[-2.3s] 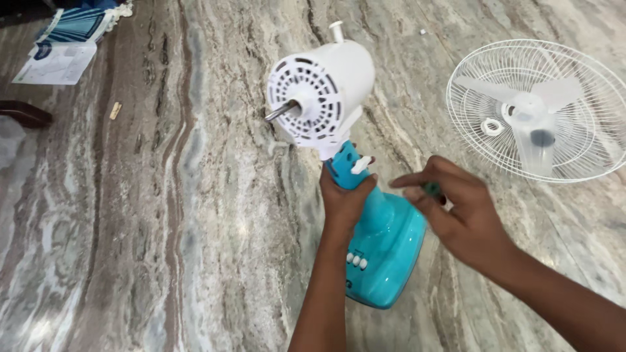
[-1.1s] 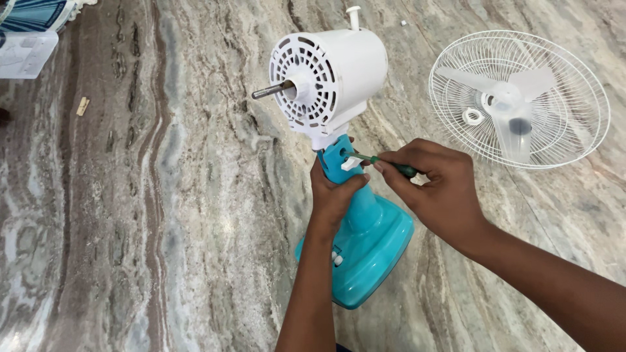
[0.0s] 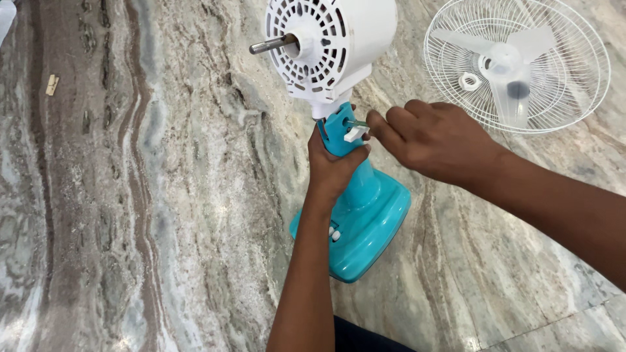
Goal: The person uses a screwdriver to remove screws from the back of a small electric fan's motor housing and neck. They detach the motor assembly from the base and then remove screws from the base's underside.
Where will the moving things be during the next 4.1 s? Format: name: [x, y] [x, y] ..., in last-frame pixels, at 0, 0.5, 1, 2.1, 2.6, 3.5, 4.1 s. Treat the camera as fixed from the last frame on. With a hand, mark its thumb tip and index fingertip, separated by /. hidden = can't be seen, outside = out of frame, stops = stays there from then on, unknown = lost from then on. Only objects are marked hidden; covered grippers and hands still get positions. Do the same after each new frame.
green-handled screwdriver: [370, 125] [373, 124] [372, 125] [377, 129] [379, 129] [389, 126] [384, 128]
right hand: [392, 136]/[377, 114] [380, 133]/[371, 123] [382, 132]/[379, 130] [374, 133]/[383, 130] [377, 135]/[380, 132] [381, 137]/[385, 126] [381, 138]/[387, 130]

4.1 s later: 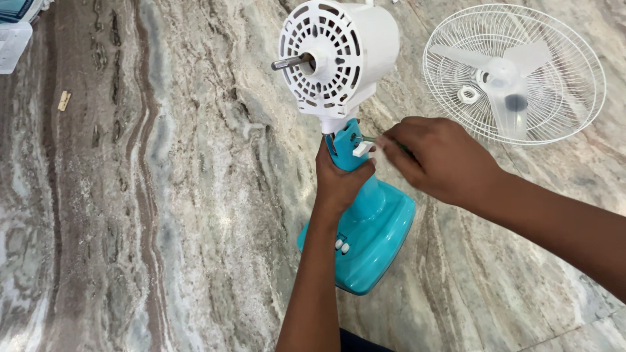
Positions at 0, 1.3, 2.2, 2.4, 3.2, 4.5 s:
teal and white table fan body: [345, 143] [349, 142] [350, 143] [350, 144] [351, 144] [373, 150]
green-handled screwdriver: [382, 142] [382, 141] [384, 142] [384, 143] [386, 141] [433, 141]
left hand: [372, 160]/[355, 130] [376, 161]/[359, 136] [377, 162]/[360, 130] [377, 162]/[360, 133] [377, 162]/[360, 132] [398, 161]/[374, 129]
right hand: [381, 151]/[386, 144] [392, 160]/[384, 142] [397, 154]/[392, 140] [397, 159]/[388, 140] [395, 153]/[389, 140] [419, 151]/[417, 150]

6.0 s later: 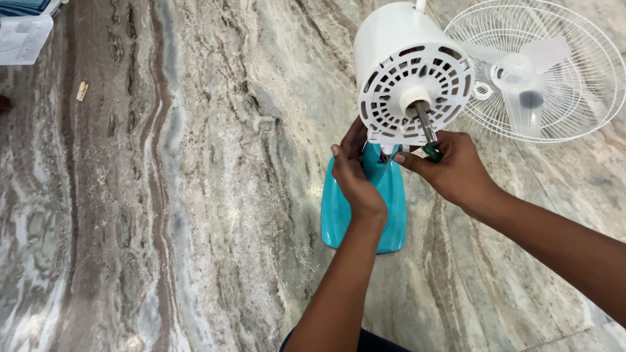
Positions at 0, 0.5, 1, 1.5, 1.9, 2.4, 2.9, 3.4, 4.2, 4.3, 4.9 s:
teal and white table fan body: [381, 149] [383, 150] [385, 147] [385, 147] [385, 147] [385, 147] [385, 147] [385, 147] [386, 144] [384, 147] [358, 144]
green-handled screwdriver: [430, 151] [432, 151] [442, 140] [478, 185] [492, 177] [482, 162] hidden hidden [453, 171] [447, 162] [422, 148]
left hand: [333, 147]/[359, 118] [354, 148]/[333, 123] [325, 148]/[291, 134] [438, 178]/[427, 165] [448, 159]/[445, 147] [433, 156]/[428, 150] [379, 230]/[363, 242] [300, 150]/[304, 153] [401, 164]/[366, 128] [400, 155]/[370, 131] [388, 153]/[358, 132]
right hand: [399, 160]/[411, 165] [401, 158]/[411, 161] [421, 142]/[418, 143] [457, 194]/[446, 177] [475, 190]/[472, 185] [470, 170]/[474, 166] outside outside [462, 176]/[428, 171] [451, 169]/[429, 156] [413, 153]/[402, 144]

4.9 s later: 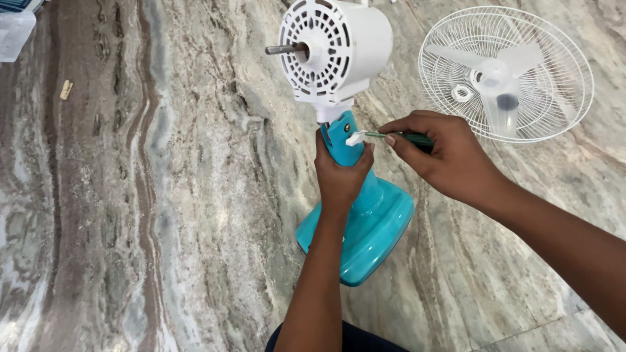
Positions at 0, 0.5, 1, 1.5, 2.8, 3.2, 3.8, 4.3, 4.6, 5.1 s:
teal and white table fan body: [340, 135] [345, 139] [342, 141] [319, 143] [323, 140] [326, 140] [329, 140] stops
green-handled screwdriver: [399, 137] [397, 136] [391, 135] [368, 139] [352, 135] [356, 133] [360, 135] [360, 137] [357, 138] [353, 140]
left hand: [371, 144]/[342, 125] [374, 147]/[345, 126] [374, 154]/[350, 131] [348, 153]/[321, 130] [354, 153]/[331, 130] [356, 153]/[333, 130] [359, 154]/[335, 131] [359, 154]/[334, 129] stops
right hand: [391, 142]/[382, 134] [392, 138]/[383, 130] [386, 143]/[381, 130] [364, 148]/[358, 136] [366, 150]/[354, 137] [377, 148]/[366, 129] [370, 149]/[369, 136] [370, 151]/[369, 139] [380, 150]/[361, 130] [377, 153]/[357, 138]

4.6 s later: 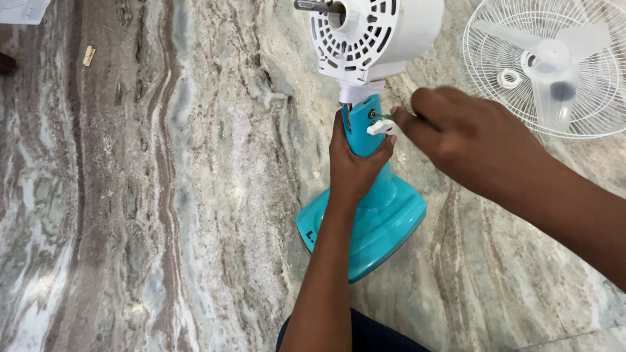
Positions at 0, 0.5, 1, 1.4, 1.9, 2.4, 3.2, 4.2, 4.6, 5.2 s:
teal and white table fan body: [363, 122] [363, 124] [367, 121] [368, 122] [365, 121] [369, 122] [371, 124] [375, 124] stops
green-handled screwdriver: [399, 118] [395, 120] [401, 119] [407, 121] [400, 123] [404, 121] [411, 128] [415, 124] [412, 127] [412, 130]
left hand: [393, 139]/[368, 110] [391, 141]/[367, 113] [396, 140]/[370, 110] [398, 139]/[375, 114] [396, 140]/[372, 115] [400, 140]/[376, 113] [400, 142]/[378, 113] stops
right hand: [424, 134]/[404, 110] [423, 137]/[400, 118] [411, 128]/[421, 126] [407, 134]/[415, 126] [422, 138]/[408, 116] [426, 139]/[411, 119] [408, 146]/[417, 122] [421, 139]/[424, 125] [430, 135]/[425, 125] [432, 145]/[424, 137]

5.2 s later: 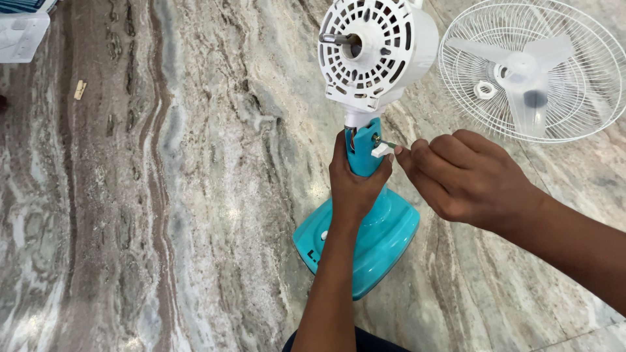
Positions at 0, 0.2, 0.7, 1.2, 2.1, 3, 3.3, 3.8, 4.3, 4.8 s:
right hand: [417, 161]/[410, 154] [416, 167]/[405, 151] [406, 160]/[400, 146] [400, 166]/[400, 140] [416, 159]/[406, 147] [419, 160]/[411, 141] [427, 172]/[406, 143] [427, 157]/[405, 134] [401, 162]/[396, 145] [429, 157]/[401, 134]

